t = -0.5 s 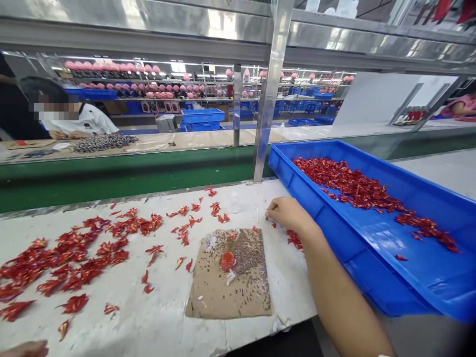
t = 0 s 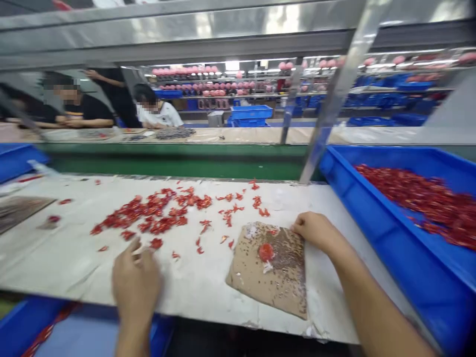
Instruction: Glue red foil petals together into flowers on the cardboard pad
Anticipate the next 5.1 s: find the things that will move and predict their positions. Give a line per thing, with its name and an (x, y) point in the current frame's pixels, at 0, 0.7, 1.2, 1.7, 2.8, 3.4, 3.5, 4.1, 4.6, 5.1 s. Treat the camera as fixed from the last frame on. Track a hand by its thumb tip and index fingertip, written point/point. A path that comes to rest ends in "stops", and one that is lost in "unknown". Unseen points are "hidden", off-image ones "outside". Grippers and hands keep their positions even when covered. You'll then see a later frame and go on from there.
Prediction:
red foil flower piece: (155, 243) (155, 240) (217, 252) (233, 257) (237, 261) (245, 261) (246, 261) (241, 264) stops
small red foil petal: (273, 232) (273, 232) (268, 233) (266, 239) (268, 251) (255, 254) (253, 258) (250, 266) (248, 266) (250, 260)
right hand: (292, 227)/(297, 233) (284, 225)/(282, 227) (267, 225)/(267, 224) (263, 231)/(262, 234) (263, 243)/(266, 246) (255, 246)/(254, 248) (252, 251)/(251, 253) (246, 262)/(242, 262) (241, 260)/(238, 258) (244, 264)/(238, 251)

